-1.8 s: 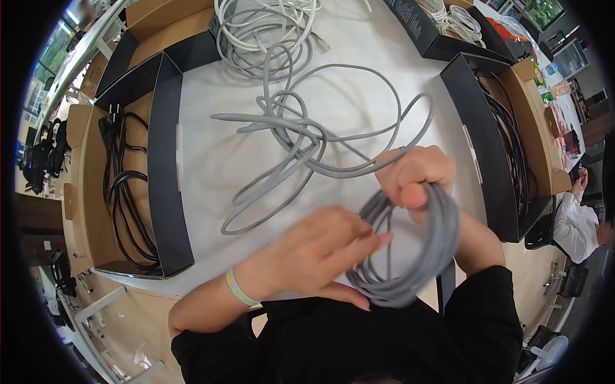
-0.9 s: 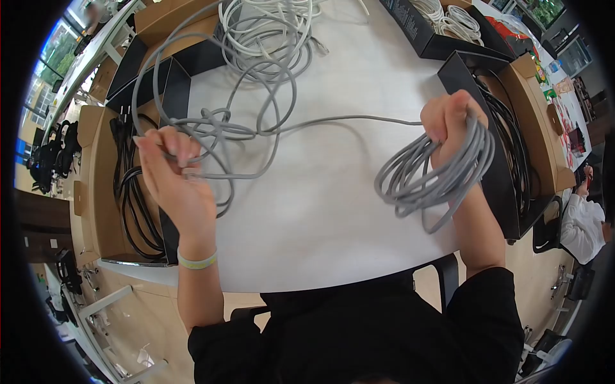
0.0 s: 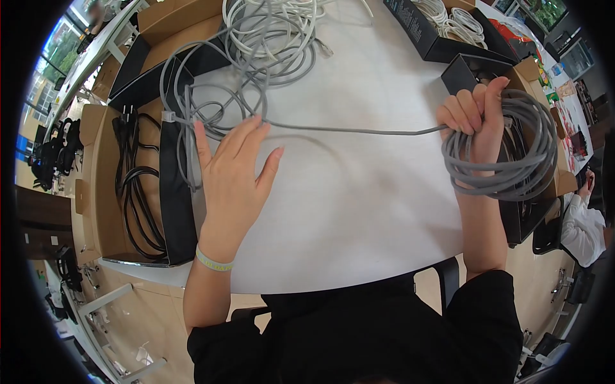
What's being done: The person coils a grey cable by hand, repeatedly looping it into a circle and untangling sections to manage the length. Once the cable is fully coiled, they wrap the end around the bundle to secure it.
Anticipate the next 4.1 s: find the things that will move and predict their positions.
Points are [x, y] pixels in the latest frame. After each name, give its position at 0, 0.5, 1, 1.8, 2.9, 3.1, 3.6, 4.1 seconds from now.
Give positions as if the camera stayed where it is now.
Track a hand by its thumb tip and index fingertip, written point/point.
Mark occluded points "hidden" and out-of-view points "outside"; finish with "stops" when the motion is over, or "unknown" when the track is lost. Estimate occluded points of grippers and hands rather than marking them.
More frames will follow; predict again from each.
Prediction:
long grey network cable: [502, 158] [504, 157] [506, 159] [477, 145] [376, 194] [366, 194] [384, 223] [467, 182]
left hand: [279, 155]/[264, 130] [304, 176]/[286, 157] [296, 157]/[243, 120] [298, 156]/[314, 131] [370, 242]/[364, 222] [378, 263]/[361, 243] [374, 298]/[369, 252] [336, 185]/[319, 151]
right hand: [502, 82]/[485, 112] [496, 82]/[483, 117] [500, 81]/[485, 117] [456, 80]/[450, 117] [351, 129]/[383, 106] [337, 152]/[350, 126] [344, 177]/[371, 182] [450, 96]/[438, 148]

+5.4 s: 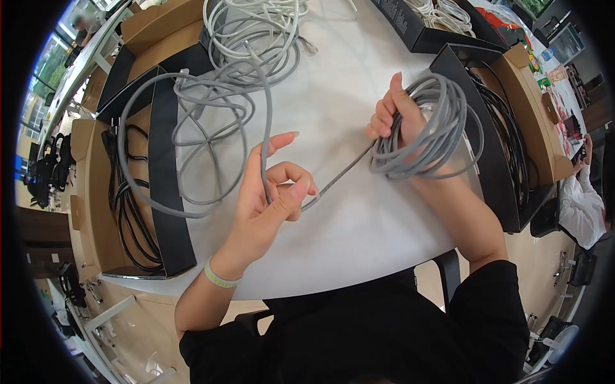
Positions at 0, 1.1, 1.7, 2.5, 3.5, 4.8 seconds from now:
long grey network cable: [428, 134] [331, 175] [332, 199] [342, 194] [455, 146] [518, 122]
left hand: [301, 182]/[290, 134] [302, 166]/[314, 162] [326, 215]/[331, 217] [313, 195]/[300, 147] [302, 190]/[225, 122] [192, 127]/[174, 102]
right hand: [401, 71]/[395, 110] [337, 153]/[340, 156] [337, 181]/[309, 170] [332, 171]/[314, 159] [415, 77]/[401, 88] [499, 62]/[496, 78]

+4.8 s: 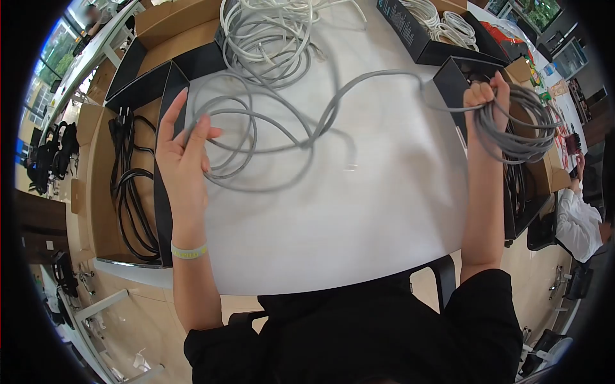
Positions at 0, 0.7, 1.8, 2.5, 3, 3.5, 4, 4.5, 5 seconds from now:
long grey network cable: [514, 130] [479, 132] [505, 135] [475, 115] [469, 134] [458, 114] [433, 111] [358, 153] [388, 140]
left hand: [205, 120]/[189, 95] [361, 268]/[379, 239] [227, 136]/[245, 121] [270, 159]/[245, 125] [371, 219]/[383, 185] [293, 157]/[319, 171] [341, 242]/[358, 224] [307, 167]/[316, 157] [279, 157]/[324, 198]
right hand: [499, 74]/[496, 89] [444, 76]/[443, 91] [480, 70]/[474, 90] [431, 79]/[427, 88] [416, 91]/[413, 107] [435, 79]/[430, 87] [405, 83]/[398, 90] [370, 129]/[367, 85] [385, 107]/[376, 89]

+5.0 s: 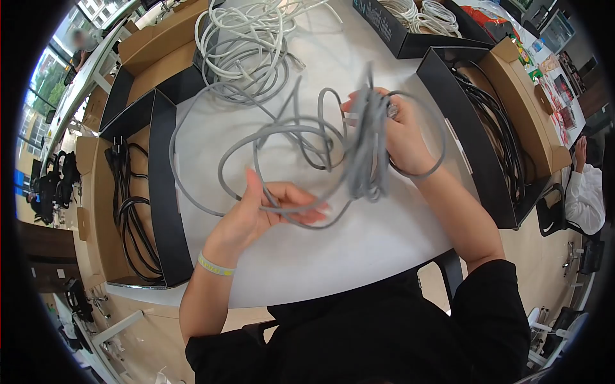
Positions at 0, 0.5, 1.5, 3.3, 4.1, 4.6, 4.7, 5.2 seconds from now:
long grey network cable: [368, 144] [367, 139] [321, 186] [347, 139] [346, 191] [460, 174] [436, 180] [458, 172]
left hand: [258, 176]/[310, 209] [176, 241]/[268, 146] [304, 183]/[305, 169] [337, 183]/[329, 157] [355, 224]/[336, 173] [350, 237]/[326, 176] [352, 235]/[333, 173] [310, 226]/[296, 222]
right hand: [364, 109]/[354, 93] [356, 119]/[346, 99] [335, 157]/[331, 132] [295, 204]/[278, 149] [313, 197]/[317, 171] [416, 86]/[383, 117] [406, 94]/[383, 122] [412, 87]/[387, 113]

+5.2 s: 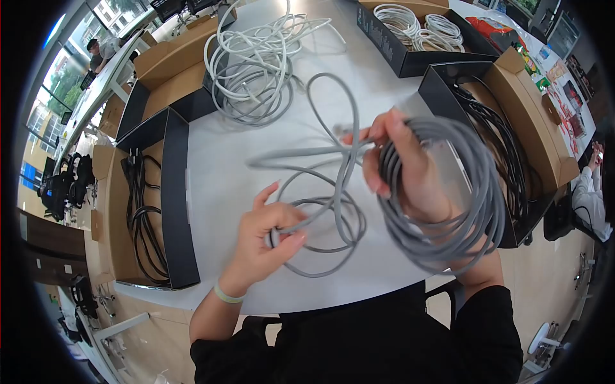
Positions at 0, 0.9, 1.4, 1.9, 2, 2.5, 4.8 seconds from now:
long grey network cable: [444, 194] [396, 176] [352, 160] [373, 152] [372, 156] [327, 202] [367, 133]
left hand: [303, 242]/[291, 237] [205, 180]/[241, 162] [260, 197]/[278, 172] [270, 202]/[271, 170] [227, 188]/[222, 158] [302, 223]/[295, 181] [247, 196]/[235, 165]
right hand: [395, 112]/[372, 138] [399, 106]/[406, 118] [374, 129]/[377, 124] [397, 115]/[391, 89] [390, 123]/[384, 99] [341, 194]/[324, 213] [375, 119]/[374, 118]

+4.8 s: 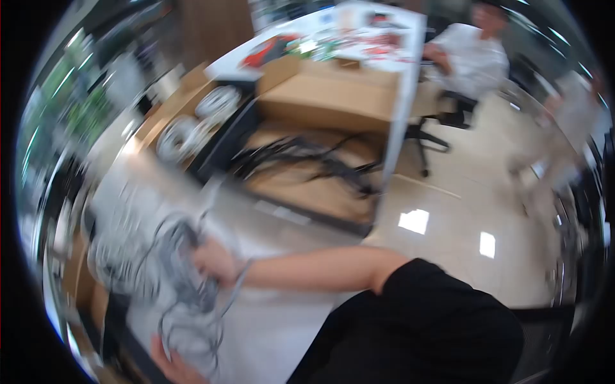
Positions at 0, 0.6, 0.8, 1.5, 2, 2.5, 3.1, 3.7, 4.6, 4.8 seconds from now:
long grey network cable: [187, 269] [194, 322] [193, 322] [200, 347] [217, 363] [236, 372] [160, 358] [150, 360] [192, 370] [207, 375]
left hand: [170, 350]/[155, 336] [223, 369]/[181, 327] [198, 383]/[183, 331] [225, 359]/[174, 343] [229, 372]/[231, 360] [207, 356]/[232, 365] [151, 358]/[170, 370] [134, 367]/[142, 374] [191, 382]/[201, 382] outside
right hand: [182, 258]/[184, 255] [189, 288]/[188, 281] [194, 281]/[183, 278] [201, 320]/[178, 317] [203, 340]/[180, 334] [213, 338]/[184, 338] [217, 366]/[192, 376] [190, 294]/[176, 283] [220, 354]/[175, 329] [229, 375]/[164, 337]

